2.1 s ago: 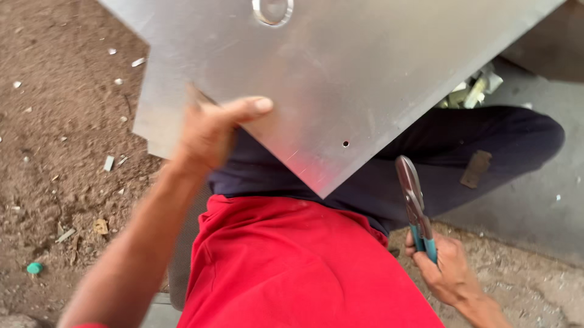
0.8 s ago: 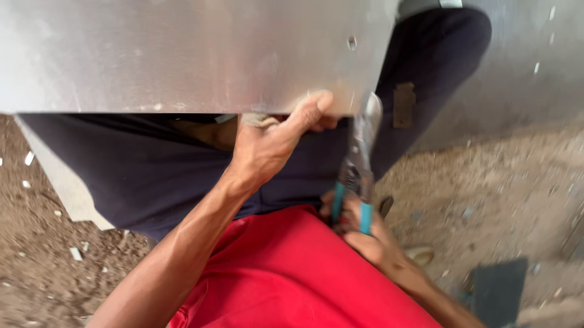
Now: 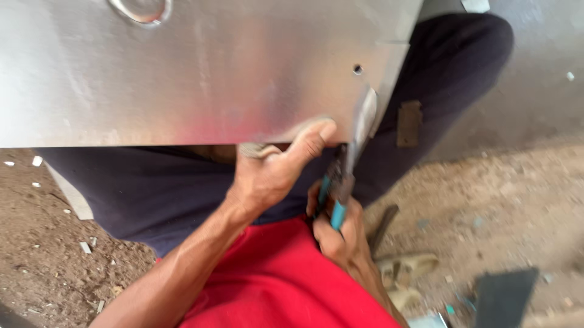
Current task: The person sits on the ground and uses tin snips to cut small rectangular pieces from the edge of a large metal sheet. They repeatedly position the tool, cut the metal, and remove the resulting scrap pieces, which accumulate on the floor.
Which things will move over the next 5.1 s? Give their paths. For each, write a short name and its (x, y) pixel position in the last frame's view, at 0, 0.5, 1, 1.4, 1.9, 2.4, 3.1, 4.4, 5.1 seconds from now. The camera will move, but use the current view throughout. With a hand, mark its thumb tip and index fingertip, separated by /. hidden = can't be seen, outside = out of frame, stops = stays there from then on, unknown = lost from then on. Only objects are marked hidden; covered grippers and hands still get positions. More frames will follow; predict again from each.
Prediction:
large metal sheet: (205, 66) (191, 57) (170, 50) (172, 45) (138, 32) outside (190, 17) (146, 123) (160, 64)
teal-handled tin snips: (347, 164) (345, 148) (384, 153) (399, 160) (414, 165) (380, 126) (382, 160) (303, 161) (358, 164)
rectangular metal offcut: hidden (374, 79) (392, 65) (394, 41) hidden hidden hidden hidden hidden
small narrow metal strip: hidden hidden hidden hidden hidden hidden hidden (253, 164) (332, 113)
left hand: (322, 128)/(321, 117) (320, 130)/(319, 122) (371, 74)/(353, 45) (396, 89)/(387, 36) (298, 132)/(301, 92) (393, 69)/(387, 57) (380, 91)/(373, 82) (201, 213)/(194, 182) (303, 116)/(307, 103)
right hand: (323, 223)/(311, 203) (324, 188)/(316, 186) (374, 200)/(372, 190) (371, 212)/(364, 204) (376, 210)/(368, 201) (340, 190)/(330, 170) (345, 217)/(334, 197) (348, 197)/(349, 185) (353, 235)/(337, 209)

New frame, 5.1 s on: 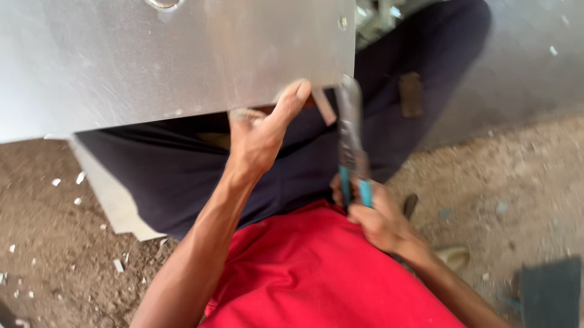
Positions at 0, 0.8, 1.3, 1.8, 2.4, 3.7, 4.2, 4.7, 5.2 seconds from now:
large metal sheet: (169, 55) (150, 66) (188, 67) (204, 67) (151, 82) (156, 67) (92, 136) (94, 145) (95, 150)
teal-handled tin snips: (351, 146) (383, 158) (324, 144) (304, 119) (309, 112) (338, 121) (241, 166) (167, 162) (201, 129)
small narrow metal strip: (324, 107) (318, 121) (307, 119) stops
left hand: (296, 97)/(299, 88) (287, 131)/(280, 113) (211, 91)/(221, 86) (218, 86)/(225, 78) (300, 61)/(305, 52) (62, 214)/(68, 181) (97, 145)/(107, 128) (85, 178)/(102, 161) (142, 138)/(159, 125)
right hand: (353, 213)/(336, 192) (375, 207)/(366, 200) (358, 194)/(340, 181) (352, 168)/(345, 162) (306, 195)/(297, 172) (350, 169)/(341, 163) (304, 194)/(292, 184) (246, 177)/(234, 166) (270, 157)/(263, 149)

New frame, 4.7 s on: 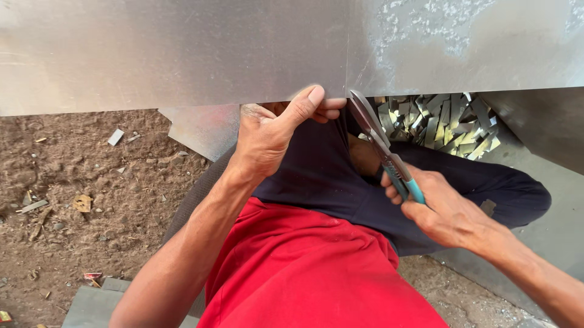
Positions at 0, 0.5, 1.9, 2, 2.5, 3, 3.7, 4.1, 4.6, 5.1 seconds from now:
large metal sheet: (274, 50) (268, 54) (310, 36) (317, 43) (415, 60) (431, 69) (463, 83) (467, 77) (446, 84) (474, 84)
teal-handled tin snips: (383, 150) (457, 164) (569, 291) stops
small dark notched metal gauge: (487, 209) (487, 209) (487, 209) (487, 209) (487, 209) (478, 212) (467, 209) (438, 262) (518, 158) (457, 223)
small narrow metal strip: (407, 180) (407, 180) (407, 180) (419, 178) hidden hidden hidden hidden hidden hidden
left hand: (315, 98)/(326, 94) (381, 114)/(381, 109) (464, 122)/(465, 115) (479, 134)/(478, 131) (338, 98)/(298, 58) (386, 137)/(370, 139) (476, 182)/(461, 176) (480, 181)/(463, 184) (472, 177)/(453, 186) (456, 157)/(449, 150)
right hand: (407, 208)/(388, 186) (440, 212)/(427, 196) (452, 222)/(455, 220) (444, 199)/(451, 185) (410, 163)/(412, 151) (497, 221)/(517, 226) (541, 221)/(536, 214) (538, 252)/(526, 248) (548, 182)/(555, 176) (433, 286)/(440, 270)

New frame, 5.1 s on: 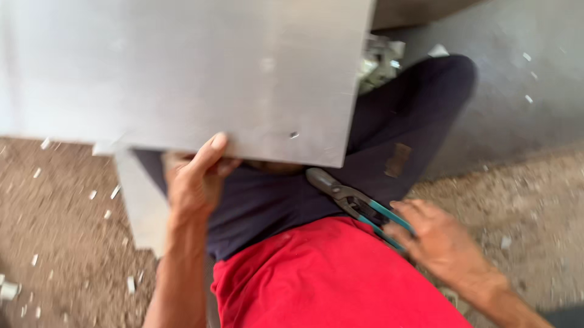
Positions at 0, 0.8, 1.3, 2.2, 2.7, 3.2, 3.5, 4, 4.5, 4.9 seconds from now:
large metal sheet: (187, 75) (259, 64) (277, 61) (123, 118) (112, 118) (113, 101) (99, 100) (107, 102) stops
teal-handled tin snips: (356, 202) (396, 173) (398, 157) (256, 181) (241, 171) (215, 162) (228, 158) (313, 162) (328, 154) (327, 155)
rectangular metal offcut: hidden hidden hidden hidden (150, 181) (161, 173) (150, 177) (140, 172) (147, 170) (128, 176)
left hand: (239, 129)/(238, 126) (368, 107)/(369, 110) (374, 102)/(379, 102) (152, 184)/(160, 183) (146, 186)/(156, 185) (163, 184)/(168, 185) (155, 190)/(161, 188) (146, 189)/(137, 174) (151, 186)/(144, 174) (153, 184)/(152, 172)
right hand: (389, 218)/(389, 197) (405, 226)/(379, 205) (398, 202)/(384, 200) (286, 219)/(264, 200) (266, 203)/(265, 200) (238, 195)/(234, 183) (250, 184)/(257, 182) (337, 189)/(338, 191) (355, 189)/(351, 191) (354, 189)/(349, 190)

